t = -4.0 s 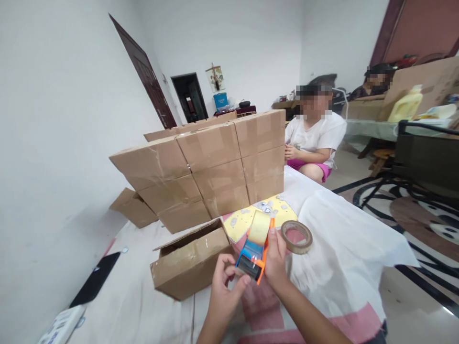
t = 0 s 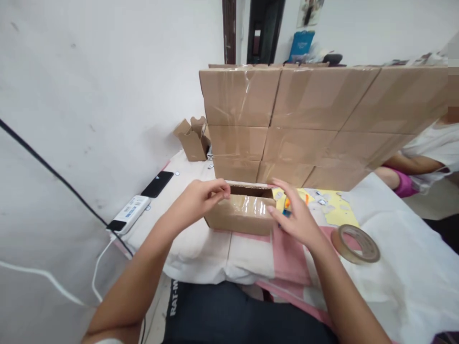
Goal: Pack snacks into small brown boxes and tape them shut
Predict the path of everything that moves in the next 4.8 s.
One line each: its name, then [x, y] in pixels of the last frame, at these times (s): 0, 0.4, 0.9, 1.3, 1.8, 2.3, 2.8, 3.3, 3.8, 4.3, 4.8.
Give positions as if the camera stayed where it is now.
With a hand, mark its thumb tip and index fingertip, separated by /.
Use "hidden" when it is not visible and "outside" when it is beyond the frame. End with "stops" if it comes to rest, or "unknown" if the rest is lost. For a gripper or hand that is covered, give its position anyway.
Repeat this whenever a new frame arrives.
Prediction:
small brown cardboard box: [240, 209] [237, 208] [237, 209] [236, 208] [237, 208] [232, 205] [234, 206] [233, 206] stops
strip of clear tape: [228, 199] [237, 193] [246, 194] [248, 197] [247, 197] hidden hidden hidden hidden hidden hidden
left hand: [224, 195]/[228, 199] [233, 190]/[235, 195] [244, 192]/[247, 194] [248, 196]/[247, 198] [249, 195]/[250, 184] [249, 217]/[252, 202] [244, 226]/[260, 215] unknown
right hand: [270, 206]/[271, 186] [254, 209]/[254, 193] [254, 208]/[256, 193] [254, 208]/[256, 193] [255, 208]/[256, 193] [255, 209]/[257, 194] [267, 243]/[273, 189] [261, 241]/[273, 194] [310, 205]/[312, 189] [333, 202]/[330, 196] [323, 196]/[317, 194]

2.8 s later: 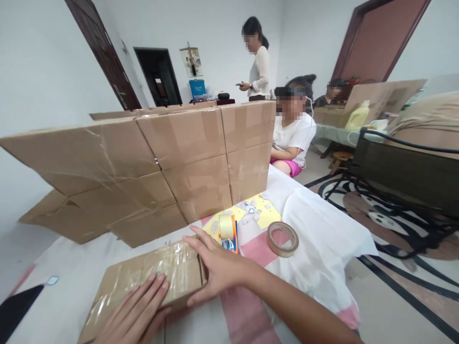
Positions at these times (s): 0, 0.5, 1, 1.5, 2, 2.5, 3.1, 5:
small white label sticker: hidden hidden hidden hidden [248, 202] [251, 205] [214, 256] [209, 299]
right hand: [195, 318]/[184, 238] [194, 314]/[190, 240] [226, 233]/[223, 214] [257, 207]/[254, 202] [250, 204]/[246, 204] [250, 207]/[250, 208] [214, 255]/[219, 268] [214, 303]/[207, 293]

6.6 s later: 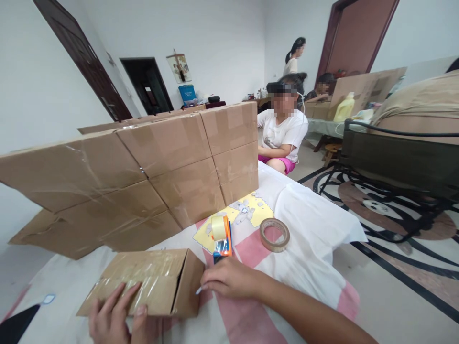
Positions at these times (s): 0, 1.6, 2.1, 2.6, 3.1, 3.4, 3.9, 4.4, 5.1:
right hand: [203, 288]/[200, 290] [204, 291]/[199, 293] [204, 292]/[200, 293] [202, 297]/[197, 296] [207, 282]/[203, 284] [204, 291]/[203, 290] [203, 295]/[201, 293] [197, 295]/[197, 296] [193, 287]/[195, 287]

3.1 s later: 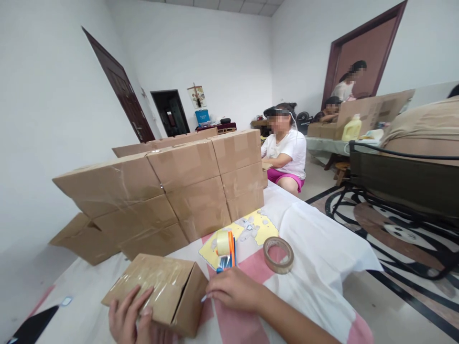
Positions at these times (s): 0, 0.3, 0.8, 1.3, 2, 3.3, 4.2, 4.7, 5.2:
small brown cardboard box: [158, 291] [158, 292] [157, 292] [157, 292] [157, 289] [152, 288] [155, 288] [155, 288] [173, 238]
small white label sticker: [204, 298] [202, 305] [203, 309] [198, 308] [195, 301] [204, 275] hidden hidden hidden
right hand: [209, 297]/[206, 299] [206, 306]/[205, 306] [205, 310]/[203, 308] [200, 308]/[199, 311] [197, 300]/[198, 301] [191, 299]/[196, 278] [195, 302]/[196, 278] [194, 301]/[197, 280] [217, 269]/[222, 248]

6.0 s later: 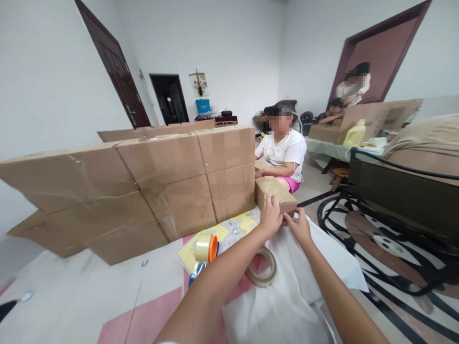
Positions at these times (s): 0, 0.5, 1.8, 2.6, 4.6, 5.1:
small brown cardboard box: [39, 232] [39, 232] outside outside outside outside
green and white drink carton: hidden [3, 255] [57, 237] outside outside outside
left hand: [281, 214]/[283, 201] [121, 262]/[129, 262] [34, 256]/outside outside outside unknown
right hand: [284, 214]/[292, 212] [175, 217]/[182, 225] [48, 247]/[70, 236] [156, 305]/[148, 301] outside outside

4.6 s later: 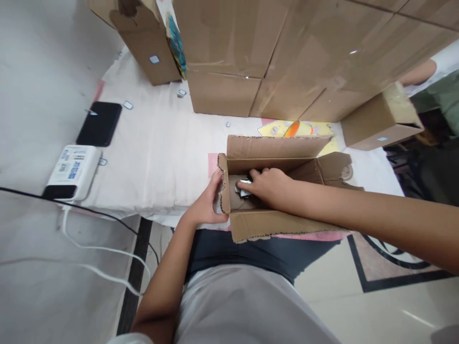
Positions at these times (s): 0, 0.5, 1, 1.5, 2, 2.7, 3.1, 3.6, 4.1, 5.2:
orange and blue tape dispenser: [290, 130] [290, 130] [290, 130] [290, 130] [290, 130] [290, 130] [290, 130] [290, 130] [311, 147] [377, 171]
small brown cardboard box: [283, 189] [272, 189] [262, 189] [291, 191] [287, 193] [279, 199] [285, 198] [247, 180] [238, 156] [265, 156]
green and white drink carton: [245, 188] [248, 188] [251, 192] [281, 196] hidden hidden hidden hidden hidden hidden
right hand: [258, 190]/[241, 186] [264, 193]/[245, 187] [261, 192]/[244, 176] [374, 184]/[350, 171] [353, 196]/[321, 184] [342, 182]/[330, 173] [344, 176]/[319, 178] [323, 156]/[330, 145] [311, 138]/[306, 136] [429, 162]/[382, 145]

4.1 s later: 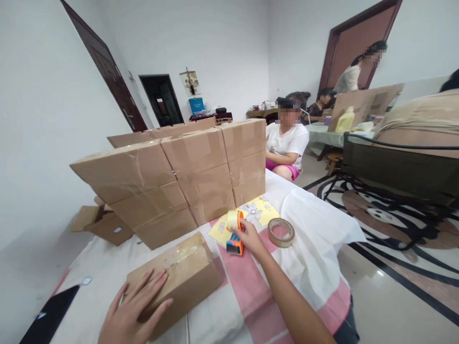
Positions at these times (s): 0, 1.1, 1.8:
orange and blue tape dispenser: [235, 233] [243, 245] [246, 236]
left hand: [168, 301]/[166, 275] [240, 249]/[233, 236] [252, 263]/[249, 257]
right hand: [233, 226]/[232, 225] [259, 229]/[241, 227] [263, 225]/[250, 233]

